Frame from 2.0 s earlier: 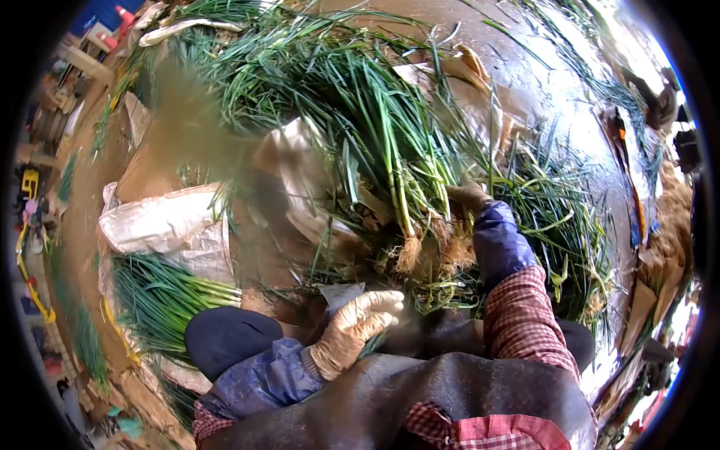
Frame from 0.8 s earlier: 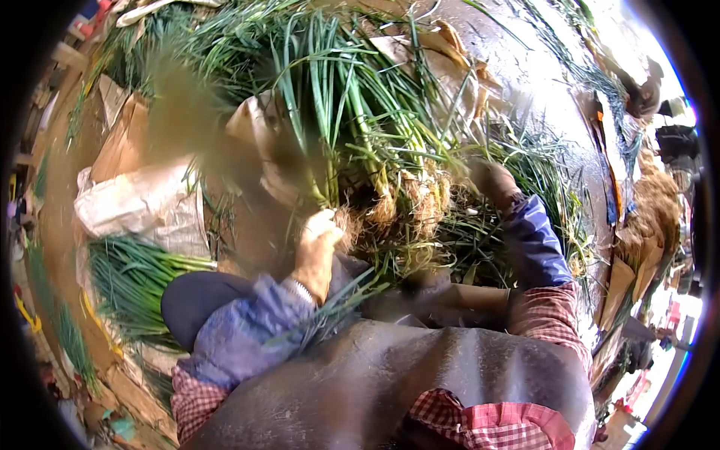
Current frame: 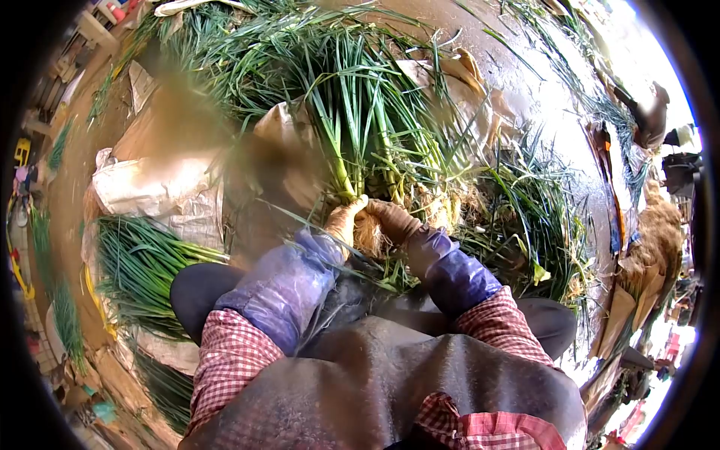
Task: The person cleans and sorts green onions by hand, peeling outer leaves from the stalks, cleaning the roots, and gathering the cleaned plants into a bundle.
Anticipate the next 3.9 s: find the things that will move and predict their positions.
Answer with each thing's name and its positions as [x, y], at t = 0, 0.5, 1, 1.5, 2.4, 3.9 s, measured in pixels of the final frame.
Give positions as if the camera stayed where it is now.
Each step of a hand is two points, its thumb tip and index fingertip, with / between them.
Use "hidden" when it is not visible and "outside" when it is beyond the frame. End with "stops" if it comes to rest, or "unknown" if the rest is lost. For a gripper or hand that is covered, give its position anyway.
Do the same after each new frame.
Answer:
bunch of green onions: [347, 163] [360, 156] [353, 167] [359, 175] [369, 174] [377, 197]
left hand: [360, 198]/[363, 199] [362, 227]/[372, 222] [369, 249]/[374, 233] [361, 236]/[361, 227] [384, 257]/[386, 242] [377, 252]/[373, 241]
right hand: [366, 202]/[353, 206] [386, 218]/[369, 201] [387, 168]/[360, 173] [386, 234]/[388, 237] [398, 178]/[386, 177] [389, 291]/[392, 286]

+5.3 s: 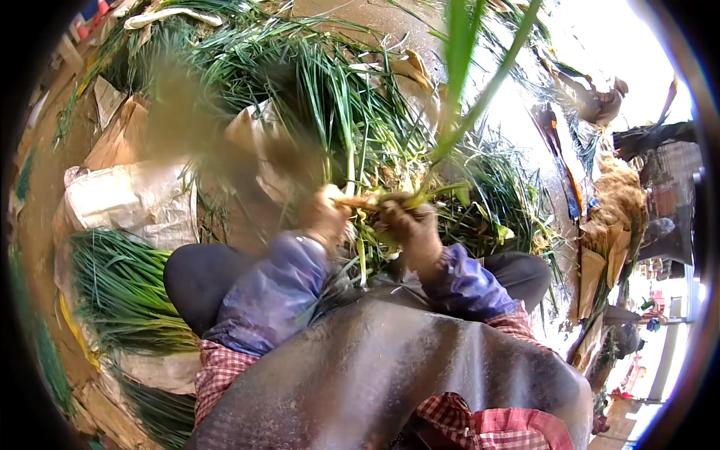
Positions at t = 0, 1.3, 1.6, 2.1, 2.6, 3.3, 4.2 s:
bunch of green onions: [343, 157] [308, 145] [267, 159] [326, 165] [335, 156] [331, 159] [335, 172]
left hand: [335, 197]/[332, 197] [327, 208]/[340, 194] [306, 182]/[314, 197] [339, 210]/[342, 197] [341, 219]/[337, 207] [336, 212]/[335, 206] [349, 215]/[350, 204]
right hand: [396, 200]/[390, 200] [324, 205]/[337, 199] [371, 140]/[369, 138] [343, 180]/[339, 174] [353, 147]/[352, 148] [347, 217]/[349, 211] [366, 163]/[361, 164]

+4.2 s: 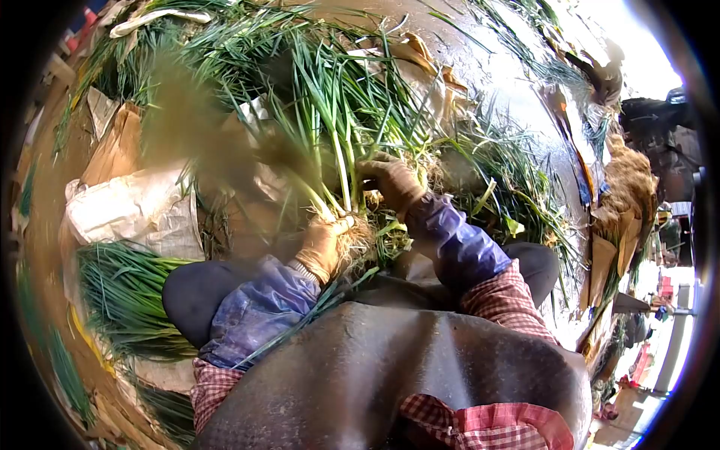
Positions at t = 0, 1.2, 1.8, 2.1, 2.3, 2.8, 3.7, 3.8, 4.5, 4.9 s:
bunch of green onions: [332, 174] [319, 172] [315, 172] [323, 179] [323, 180] [324, 176] [319, 173] [312, 172] [308, 157] [231, 171]
clump of peeled onion leaves: [388, 242] [388, 242] [388, 242] [388, 242] [388, 242] [388, 242] [388, 242] [388, 242] [389, 208] [431, 226]
left hand: [349, 220]/[349, 207] [333, 207]/[348, 215] [340, 213]/[342, 209] [354, 227]/[359, 217] [358, 232]/[362, 219] [344, 213]/[354, 205] [351, 217]/[356, 213] [349, 217]/[351, 209] [313, 192]/[332, 196] [255, 216]/[259, 206]
right hand: [365, 163]/[360, 163] [335, 193]/[327, 185] [364, 155]/[353, 144] [333, 154]/[326, 164] [341, 151]/[336, 159] [369, 167]/[359, 167] [402, 118]/[378, 121] [385, 125]/[369, 131] [332, 219]/[330, 211] [430, 231]/[431, 225]

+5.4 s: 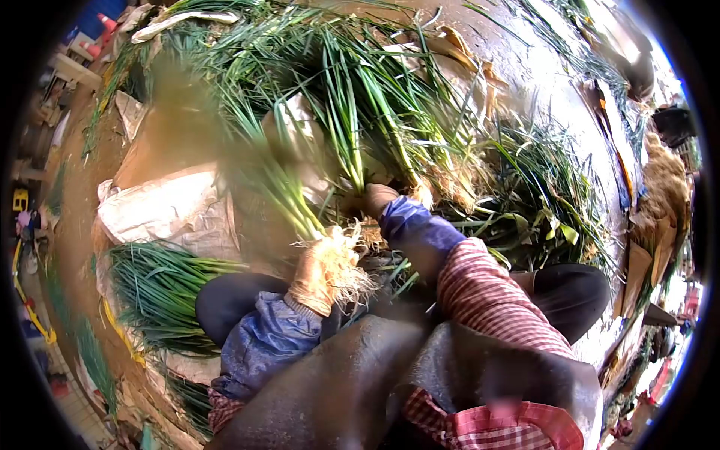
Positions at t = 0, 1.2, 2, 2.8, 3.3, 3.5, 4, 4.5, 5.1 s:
bunch of green onions: [292, 202] [321, 189] [323, 196] [341, 195] [345, 196] [344, 193] [334, 197] [335, 192] [344, 196]
left hand: [335, 237]/[340, 233] [351, 230]/[356, 229] [353, 234]/[358, 231] [361, 232]/[366, 231] [362, 232]/[367, 235] [356, 233]/[360, 234] [343, 229]/[349, 228] [349, 228]/[366, 223] [347, 250]/[375, 239]
right hand: [352, 203]/[363, 202] [377, 166]/[370, 183] [377, 175]/[370, 191] [386, 211]/[371, 202] [374, 184]/[367, 189] [371, 193]/[366, 197] [369, 261]/[378, 259] [385, 214]/[377, 203] [376, 115]/[369, 100]

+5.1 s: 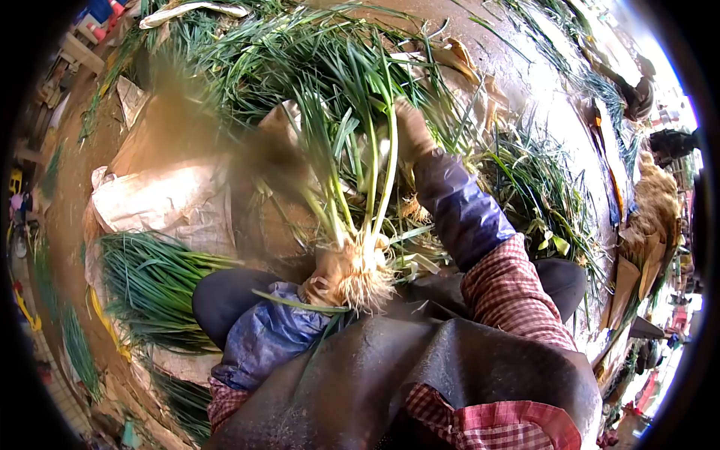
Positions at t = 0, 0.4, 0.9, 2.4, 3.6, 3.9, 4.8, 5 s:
bunch of green onions: [351, 197] [320, 178] [326, 161] [384, 155] [374, 178] [367, 180] [365, 174] [364, 175]
left hand: [356, 249]/[381, 240] [348, 249]/[353, 220] [344, 231]/[350, 193] [404, 207]/[409, 196] [382, 220]/[387, 215] [388, 224]/[389, 218] [396, 227]/[395, 214] [376, 214]/[392, 209]
right hand: [384, 120]/[379, 104] [337, 173]/[341, 144] [446, 229]/[444, 217] [468, 160]/[473, 164] [414, 214]/[414, 223] [413, 164]/[406, 172] [405, 160]/[417, 171] [412, 162]/[413, 172]

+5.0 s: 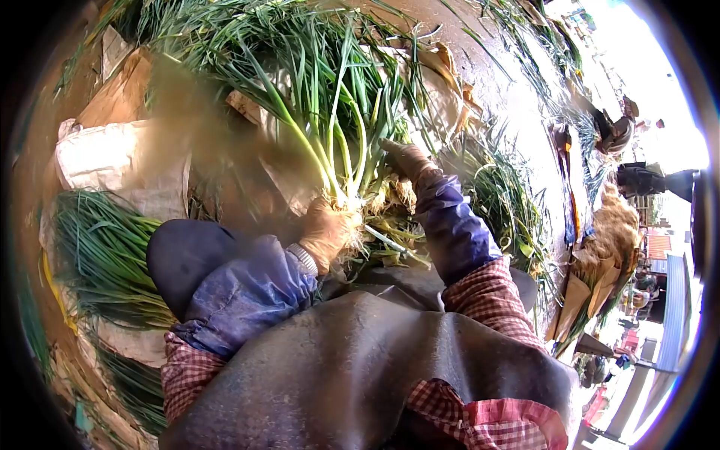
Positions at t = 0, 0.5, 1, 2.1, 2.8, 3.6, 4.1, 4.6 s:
bunch of green onions: [335, 152] [334, 152] [332, 152] [336, 137] [363, 154] [366, 159] [367, 154] [370, 161]
left hand: [342, 192]/[357, 190] [352, 208]/[344, 197] [347, 187]/[340, 177] [325, 182]/[332, 175] [368, 204]/[378, 195] [366, 206]/[375, 203] [367, 201]/[373, 193] [374, 214]/[385, 202]
right hand: [382, 149]/[381, 159] [389, 170]/[386, 163] [378, 189]/[384, 179] [354, 202]/[347, 202] [370, 196]/[372, 197] [382, 182]/[371, 190] [387, 194]/[385, 189] [398, 172]/[386, 165]

